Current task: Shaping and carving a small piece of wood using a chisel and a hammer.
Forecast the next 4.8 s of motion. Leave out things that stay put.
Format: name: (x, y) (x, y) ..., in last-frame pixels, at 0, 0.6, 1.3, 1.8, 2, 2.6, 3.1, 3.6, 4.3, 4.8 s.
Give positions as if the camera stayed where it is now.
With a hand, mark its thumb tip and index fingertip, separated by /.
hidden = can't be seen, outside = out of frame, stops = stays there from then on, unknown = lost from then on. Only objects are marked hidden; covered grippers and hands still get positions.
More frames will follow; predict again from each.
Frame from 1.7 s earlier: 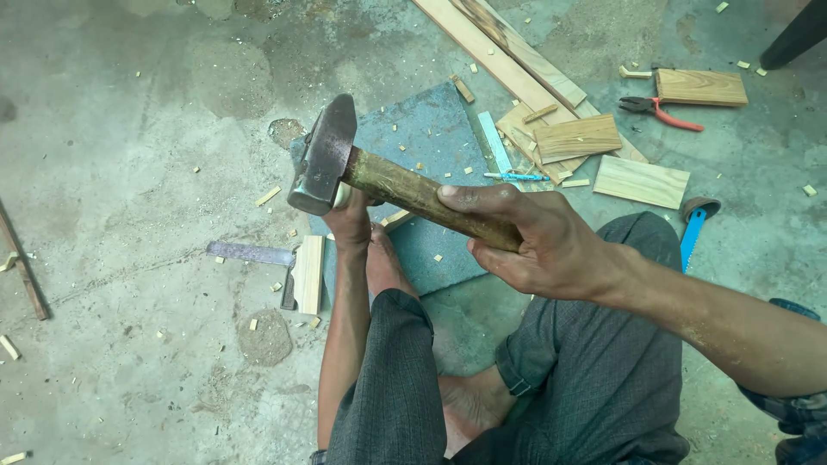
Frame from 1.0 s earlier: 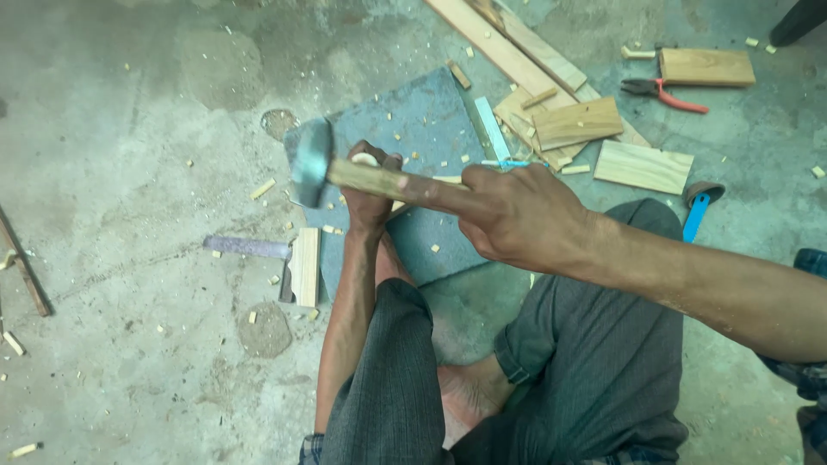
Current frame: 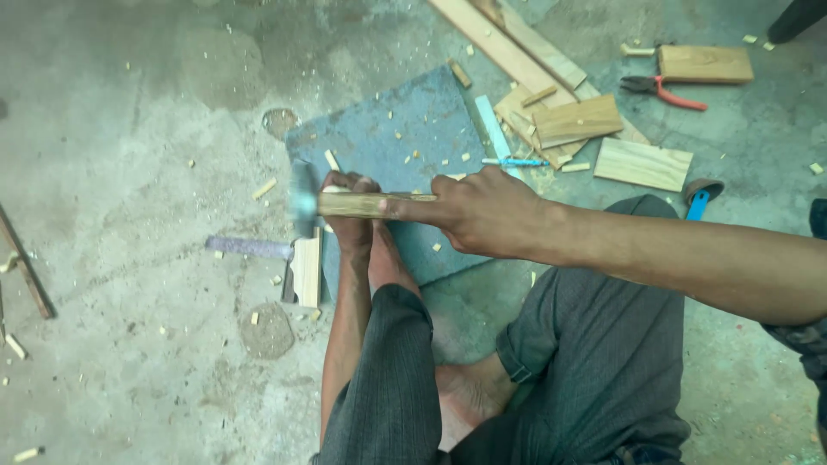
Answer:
wooden-handled hammer: (368, 205) (373, 218) (318, 240) (337, 244) (447, 242) (482, 285) stops
chisel with pale yellow handle: (339, 190) hidden hidden (372, 216) (336, 215) (252, 280) (210, 334) (188, 342) (198, 342) (273, 281)
small carved wood piece with scalloped edge: (399, 211) (399, 211) (399, 211) (399, 211) (399, 211) (396, 193) (373, 198) (365, 200) (372, 204) (377, 206)
left hand: (368, 181)/(355, 189) (350, 204)/(343, 201) (348, 225)/(342, 220) (350, 219)/(344, 225) (278, 227)/(293, 239) (164, 325)/(198, 336) (112, 402)/(158, 402) (84, 419)/(130, 413) (96, 419)/(139, 412) (179, 323)/(203, 330)
right hand: (441, 216)/(379, 199) (424, 224)/(361, 214) (407, 239)/(344, 237) (409, 239)/(351, 233) (488, 284)/(462, 240) (425, 197)/(420, 181) (417, 193)/(417, 180) (417, 195)/(410, 175) (421, 199)/(416, 180) (417, 211)/(412, 198)

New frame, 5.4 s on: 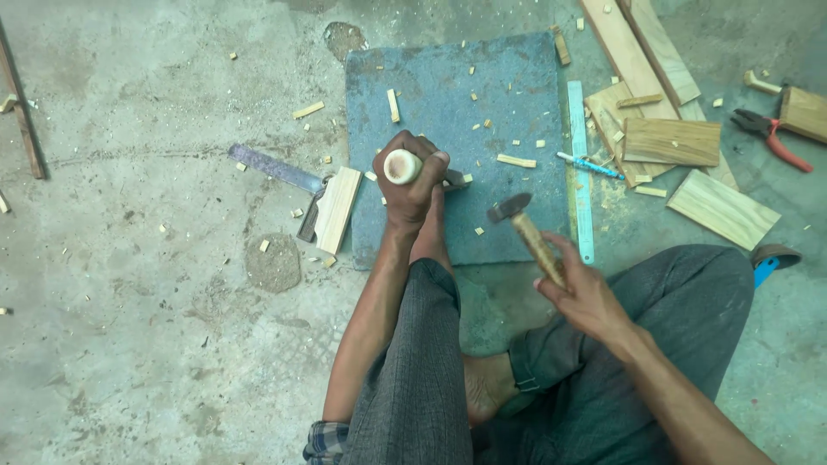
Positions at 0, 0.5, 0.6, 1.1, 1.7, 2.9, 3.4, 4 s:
wooden-handled hammer: (535, 243) (441, 196) (434, 194) (424, 203) (354, 223) (531, 294) stops
chisel with pale yellow handle: (403, 167) (419, 161) (415, 164) (393, 174) (367, 186) (274, 239) (165, 361) (149, 365)
small carved wood piece with scalloped edge: (447, 182) hidden hidden hidden hidden (436, 196) (431, 185) (435, 183)
left hand: (440, 156)/(429, 166) (458, 163)/(436, 163) (444, 160)/(428, 166) (412, 193)/(411, 178) (396, 177)/(388, 184) (170, 282)/(203, 296) (32, 446)/(93, 433) (24, 451)/(85, 437)
right hand: (536, 284)/(547, 234) (489, 233)/(444, 178) (492, 235)/(431, 186) (465, 231)/(408, 206) (418, 249)/(364, 225) (469, 204)/(475, 171) (469, 186)/(476, 174) (474, 184)/(483, 171)

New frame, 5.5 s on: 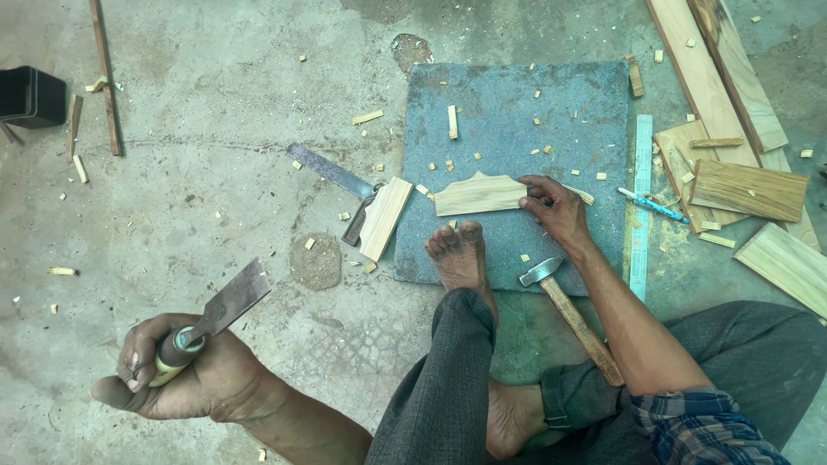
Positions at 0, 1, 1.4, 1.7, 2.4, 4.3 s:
wooden-handled hammer: (570, 318) (570, 318) (570, 318) (570, 318) (566, 313) (575, 291)
chisel with pale yellow handle: (199, 332) (200, 330) (197, 345) (197, 344) (234, 312) hidden
small carved wood piece with scalloped edge: (481, 195) (484, 197) (463, 184) (393, 208) (373, 199) (373, 199)
left hand: (90, 389)/(136, 386) (93, 394)/(133, 395) (94, 412)/(140, 413) (102, 412)/(143, 410) (138, 367)/(182, 373) (343, 270)/(306, 257)
right hand: (518, 205)/(521, 181) (520, 208)/(522, 187) (506, 185)/(507, 164) (430, 194)/(422, 149) (559, 328)/(559, 281) outside

